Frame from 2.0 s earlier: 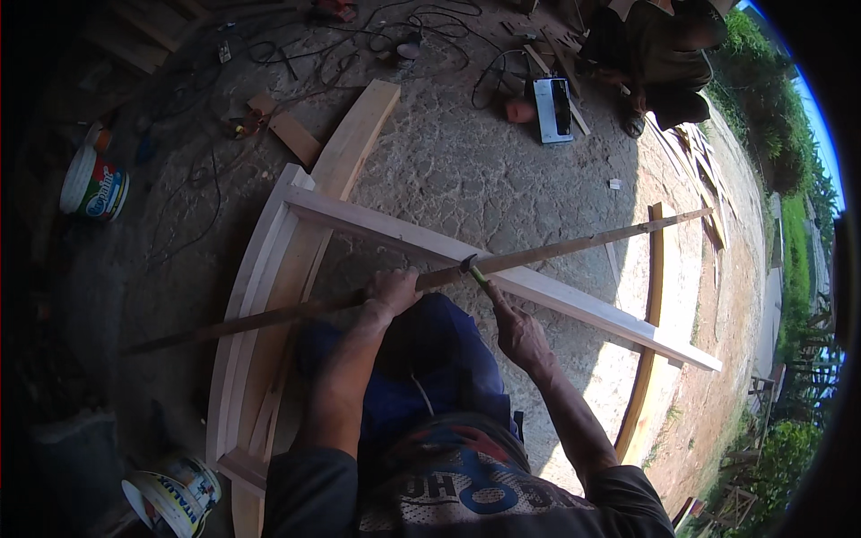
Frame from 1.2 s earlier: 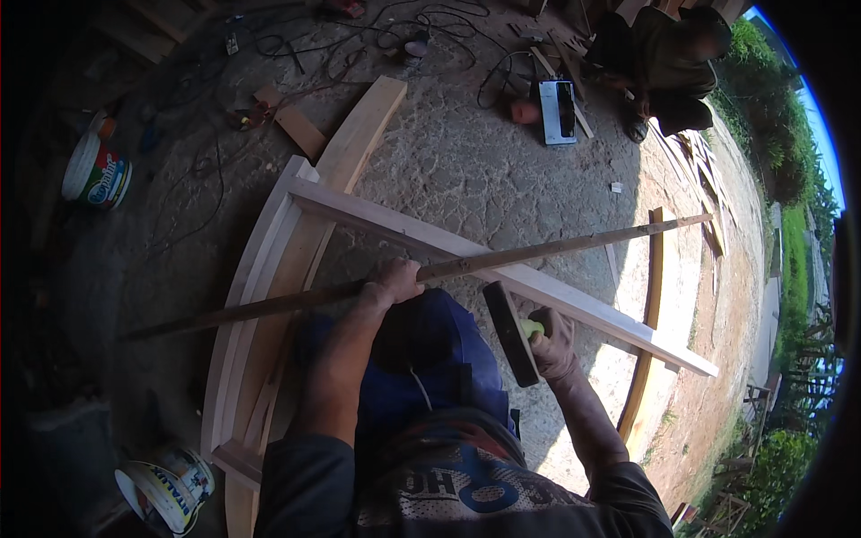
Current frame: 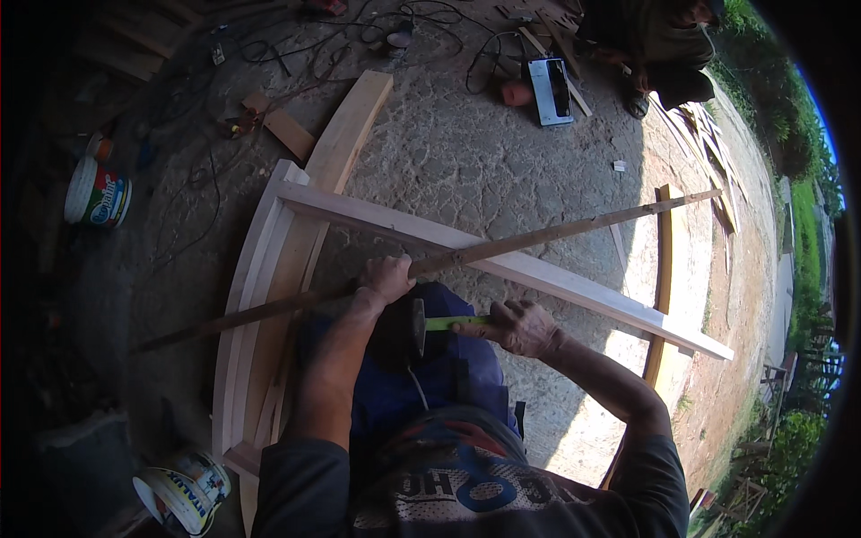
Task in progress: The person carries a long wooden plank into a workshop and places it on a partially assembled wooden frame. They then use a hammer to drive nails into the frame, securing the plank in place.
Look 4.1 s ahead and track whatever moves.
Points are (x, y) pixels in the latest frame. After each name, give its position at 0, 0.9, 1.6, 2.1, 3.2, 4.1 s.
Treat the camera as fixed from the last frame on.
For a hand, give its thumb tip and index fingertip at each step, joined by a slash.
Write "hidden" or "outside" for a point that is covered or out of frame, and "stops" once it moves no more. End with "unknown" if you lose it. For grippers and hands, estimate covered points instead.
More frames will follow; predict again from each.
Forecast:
hammer with green handle: (441, 324) (487, 260) (478, 267) (584, 305) (534, 248) (567, 229)
long thin dark wooden strip: (436, 264) (434, 260) (438, 258) (435, 261) (478, 238) (483, 259)
left hand: (412, 278)/(403, 267) (412, 277)/(403, 265) (413, 279)/(405, 268) (413, 276)/(403, 266) (392, 273)/(385, 261) (271, 314)/(261, 306)
right hand: (501, 315)/(462, 309) (498, 316)/(499, 276) (500, 316)/(493, 275) (515, 308)/(526, 268) (521, 279)/(528, 271) (544, 244)/(547, 245)

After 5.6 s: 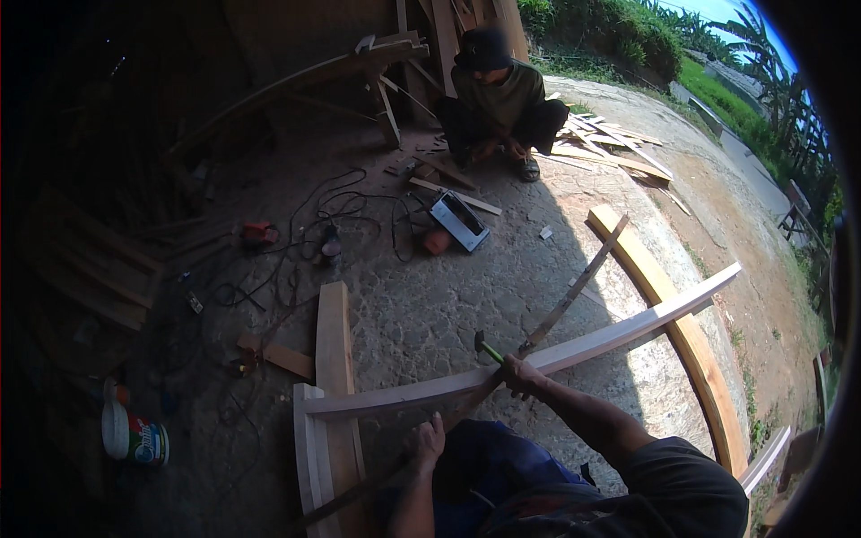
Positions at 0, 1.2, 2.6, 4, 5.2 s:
hammer with green handle: (494, 355) (463, 396) (486, 362) (522, 383) (439, 379)
long thin dark wooden strip: (474, 399) (451, 425) (452, 421) (445, 410) (443, 408)
left hand: (438, 414)/(431, 429) (438, 410)/(440, 427) (431, 410)/(434, 429) (423, 404)/(426, 423) (422, 401)/(426, 419)
right hand: (505, 367)/(504, 369) (496, 398)/(468, 388) (515, 376)/(500, 359) (505, 419)/(484, 388) (496, 403)/(463, 377)

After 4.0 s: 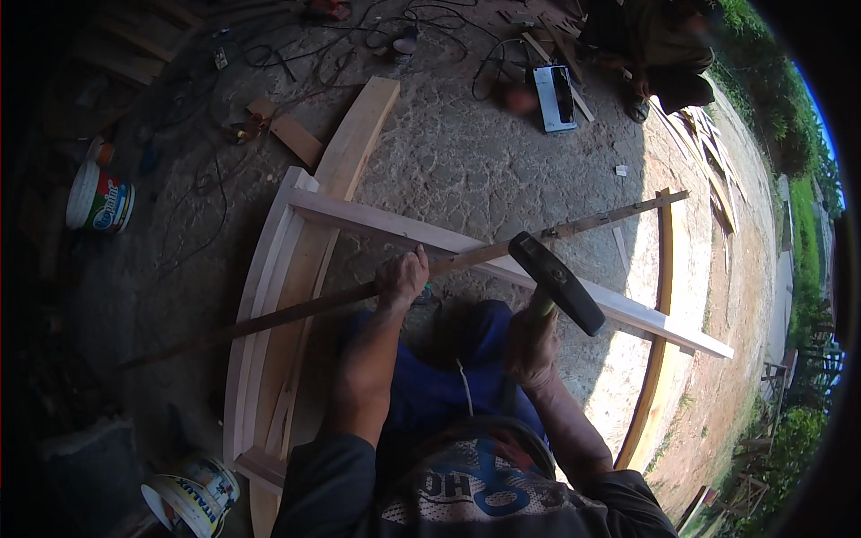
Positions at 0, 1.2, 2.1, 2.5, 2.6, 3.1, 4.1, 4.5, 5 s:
hammer with green handle: (543, 296) (463, 236) (470, 277) (505, 288) (510, 288) (504, 282) (541, 258) (557, 254) (548, 271)
long thin dark wooden strip: (436, 268) (436, 264) (439, 264) (439, 262) (437, 262) (429, 256) (434, 261) (452, 260) (457, 262)
left hand: (418, 249)/(410, 270) (420, 246)/(412, 266) (418, 247)/(409, 265) (412, 246)/(400, 262) (410, 246)/(398, 262) (423, 270)/(403, 261) (403, 286)/(389, 266) (471, 273)/(459, 248) (477, 270)/(455, 256)
right hand: (503, 320)/(505, 276) (504, 298)/(490, 250) (496, 327)/(488, 288) (501, 324)/(506, 300) (503, 321)/(506, 300) (498, 308)/(495, 293) (533, 288)/(544, 270) (550, 288)/(556, 271) (540, 306)/(551, 287)

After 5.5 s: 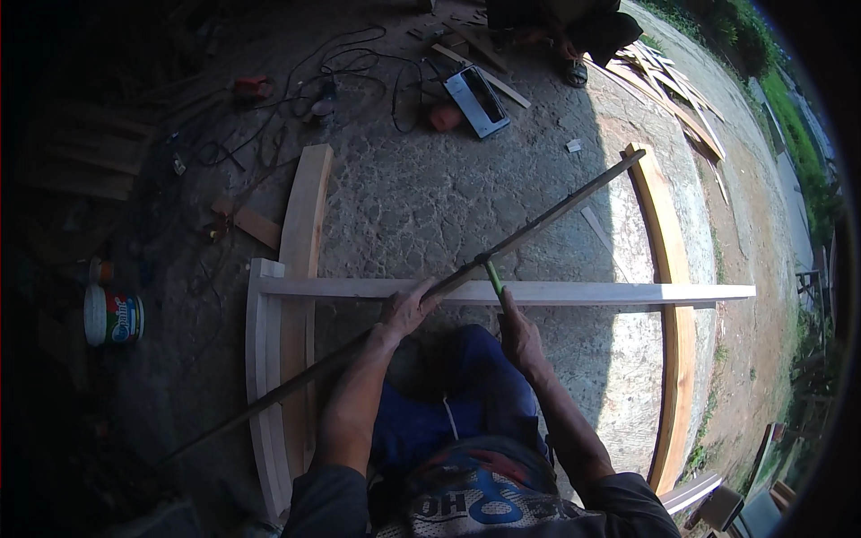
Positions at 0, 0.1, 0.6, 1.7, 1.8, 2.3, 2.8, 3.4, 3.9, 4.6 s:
hammer with green handle: (492, 277) (490, 277) (492, 276) (485, 284) (489, 278) (506, 308) (497, 287) (485, 270) (478, 276) (538, 280)
left hand: (439, 299)/(429, 278) (442, 299)/(430, 280) (442, 303)/(424, 277) (440, 295)/(421, 271) (440, 298)/(421, 274) (442, 302)/(422, 277) (444, 300)/(424, 277) (440, 297)/(419, 275) (442, 296)/(420, 274) (428, 316)/(410, 301)
right hand: (501, 321)/(507, 288) (499, 322)/(504, 289) (498, 323)/(506, 290) (495, 325)/(497, 291) (495, 326)/(500, 291) (499, 336)/(505, 303) (498, 325)/(502, 292) (498, 323)/(502, 286) (494, 317)/(489, 284) (533, 332)/(548, 297)

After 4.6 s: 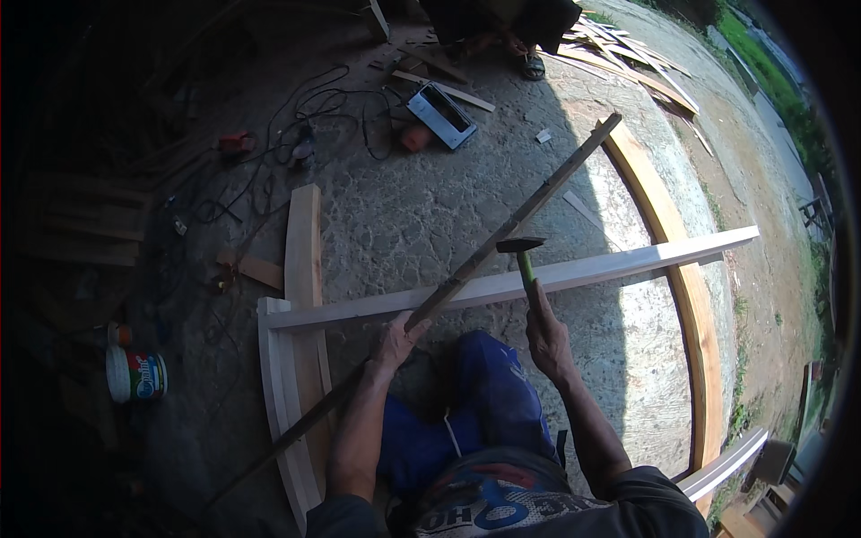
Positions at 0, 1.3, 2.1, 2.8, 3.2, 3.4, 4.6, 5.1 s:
hammer with green handle: (525, 266) (501, 255) (487, 249) (476, 268) (477, 267) (483, 261) (460, 282) (493, 246)
long thin dark wooden strip: (420, 316) (406, 340) (409, 332) (414, 325) stops
left hand: (430, 323)/(414, 314) (400, 362)/(382, 357) (448, 294)/(431, 274) (453, 290)/(440, 278) (453, 291)/(440, 278) (450, 288)/(437, 275) (415, 277)/(416, 273) (401, 277)/(403, 272)
right hand: (531, 318)/(538, 280) (517, 289)/(513, 261) (502, 287)/(500, 258) (500, 316)/(492, 280) (501, 315)/(497, 280) (499, 312)/(494, 275) (489, 306)/(485, 277) (522, 283)/(505, 260)

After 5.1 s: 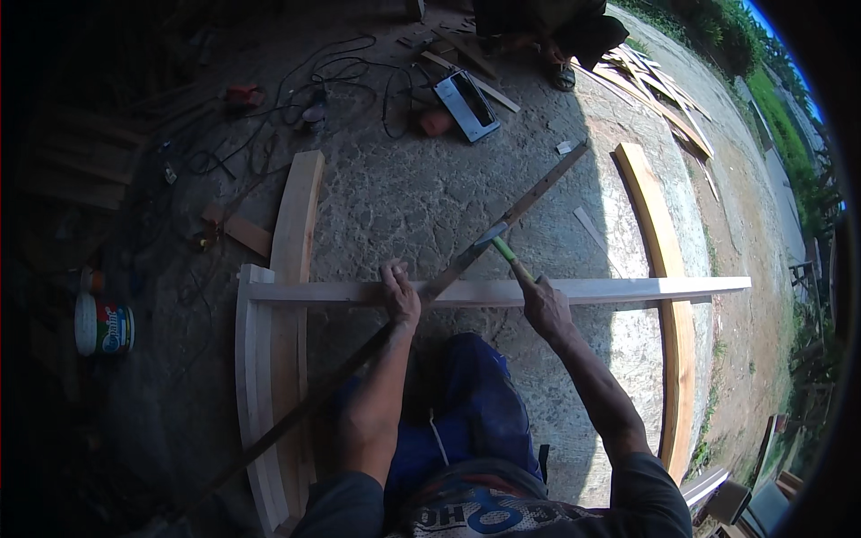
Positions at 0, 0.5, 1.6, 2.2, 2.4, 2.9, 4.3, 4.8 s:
hammer with green handle: (503, 250) (512, 284) (573, 279) (579, 274) (576, 275) (560, 289) (601, 272) (583, 287)
long thin dark wooden strip: (402, 316) (409, 322) (462, 316) (466, 317) (466, 317) (474, 326) stops
left hand: (400, 264)/(402, 259) (454, 294)/(447, 271) (514, 294)/(501, 283) (518, 292)/(503, 285) (517, 294)/(503, 281) (522, 300)/(510, 281) (520, 297)/(508, 283) (526, 301)/(516, 277)
right hand: (526, 293)/(513, 267) (519, 327)/(526, 301) (579, 309)/(579, 288) (576, 310)/(584, 287) (571, 319)/(584, 290) (558, 333)/(570, 302) (590, 309)/(600, 286) (576, 326)/(592, 299)

